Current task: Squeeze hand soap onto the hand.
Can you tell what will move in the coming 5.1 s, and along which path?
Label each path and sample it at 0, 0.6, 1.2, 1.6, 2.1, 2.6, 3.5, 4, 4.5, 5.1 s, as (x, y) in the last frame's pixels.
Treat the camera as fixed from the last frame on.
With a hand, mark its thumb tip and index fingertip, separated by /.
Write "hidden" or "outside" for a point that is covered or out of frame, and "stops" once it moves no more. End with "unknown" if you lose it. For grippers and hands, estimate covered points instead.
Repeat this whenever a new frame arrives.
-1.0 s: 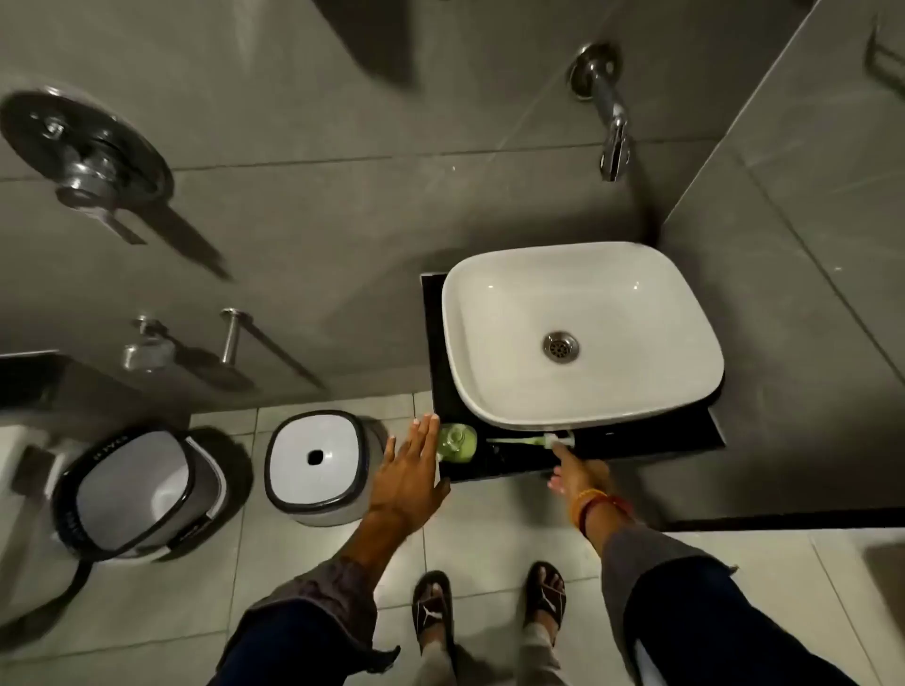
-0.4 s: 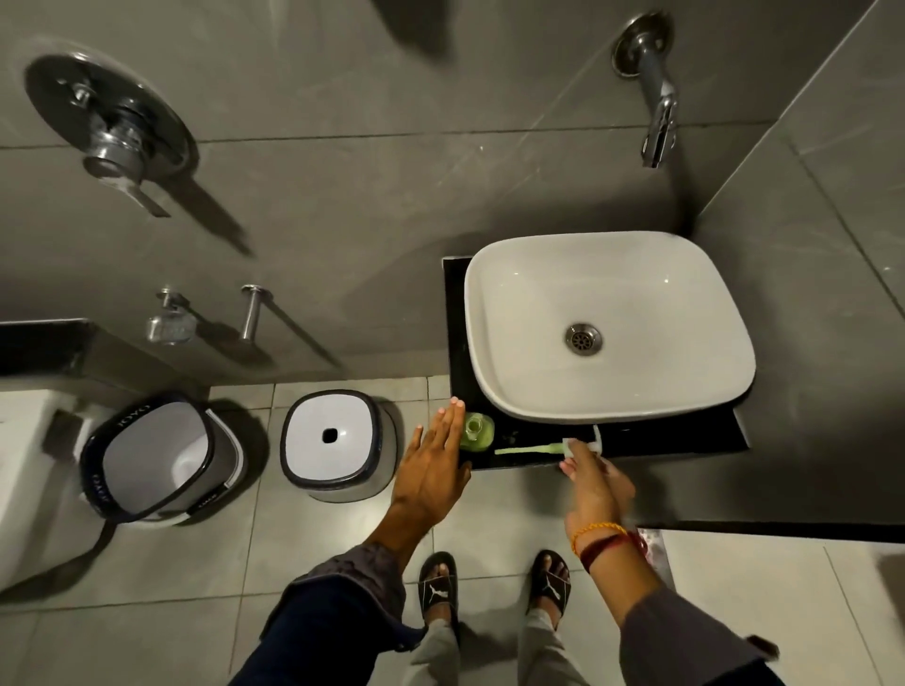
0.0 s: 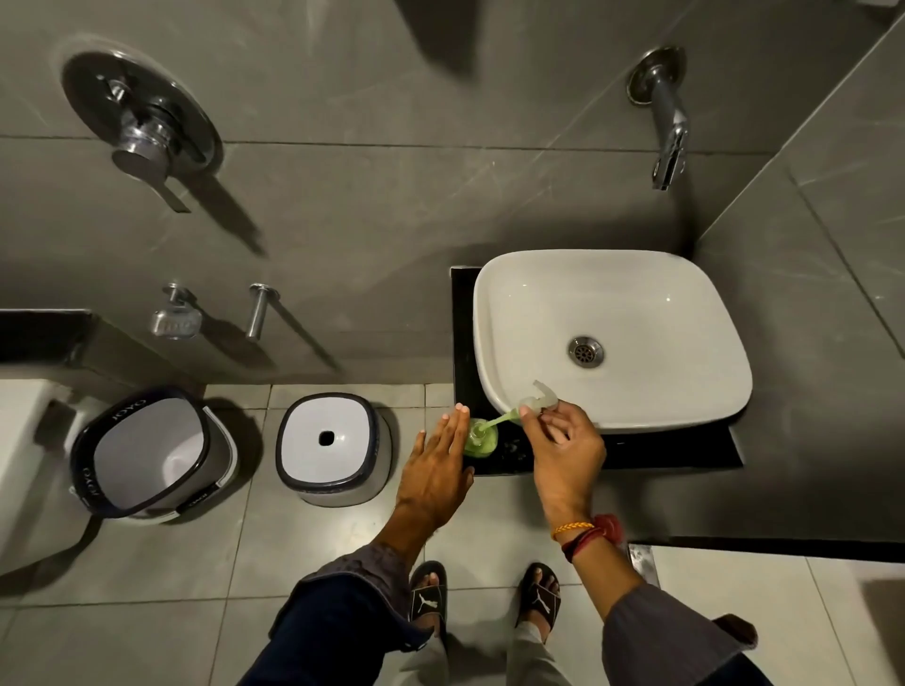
white soap pump with dip tube: (532, 406) (478, 425) stops
right hand: (524, 411)/(541, 402) (469, 433)/(485, 423) (460, 420)/(493, 413) (458, 415)/(495, 411) (461, 423)/(484, 411) (465, 432)/(476, 418) (452, 432)/(484, 439) (478, 436)/(483, 416) (475, 429)/(477, 412) (469, 428)/(488, 419)

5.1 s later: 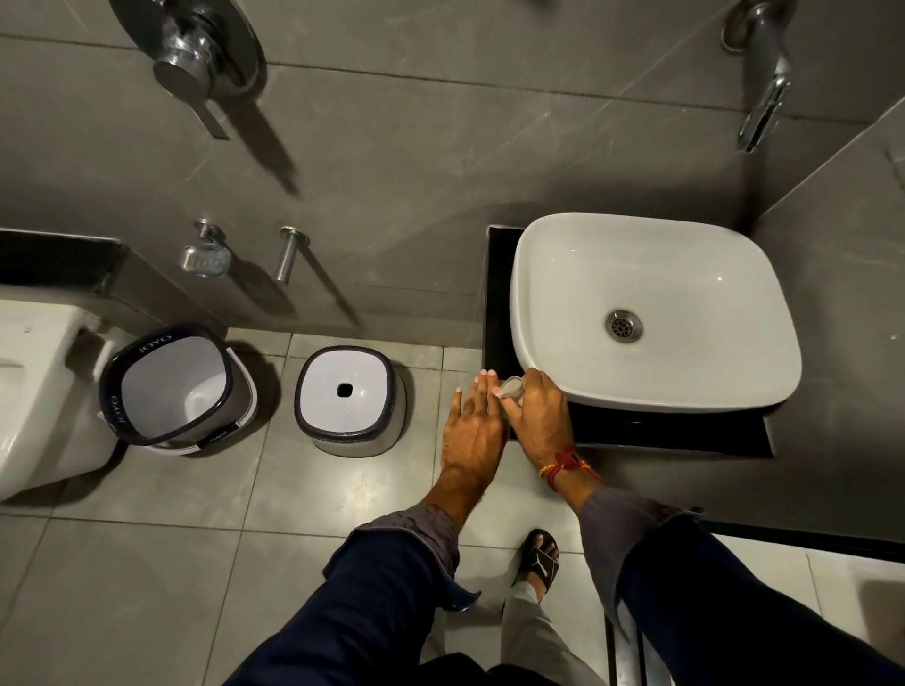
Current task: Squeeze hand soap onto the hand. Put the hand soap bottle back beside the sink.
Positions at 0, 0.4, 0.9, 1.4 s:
white soap pump with dip tube: (512, 388) (513, 392) (509, 382) (506, 367)
green hand soap bottle: (507, 408) (507, 409) (507, 394) (505, 380)
left hand: (511, 427)/(493, 374) (507, 426)/(490, 374) (486, 417)/(484, 366) (498, 399)/(485, 350)
right hand: (502, 390)/(522, 383) (502, 393)/(518, 387) (519, 404)/(522, 396) (520, 388)/(526, 379)

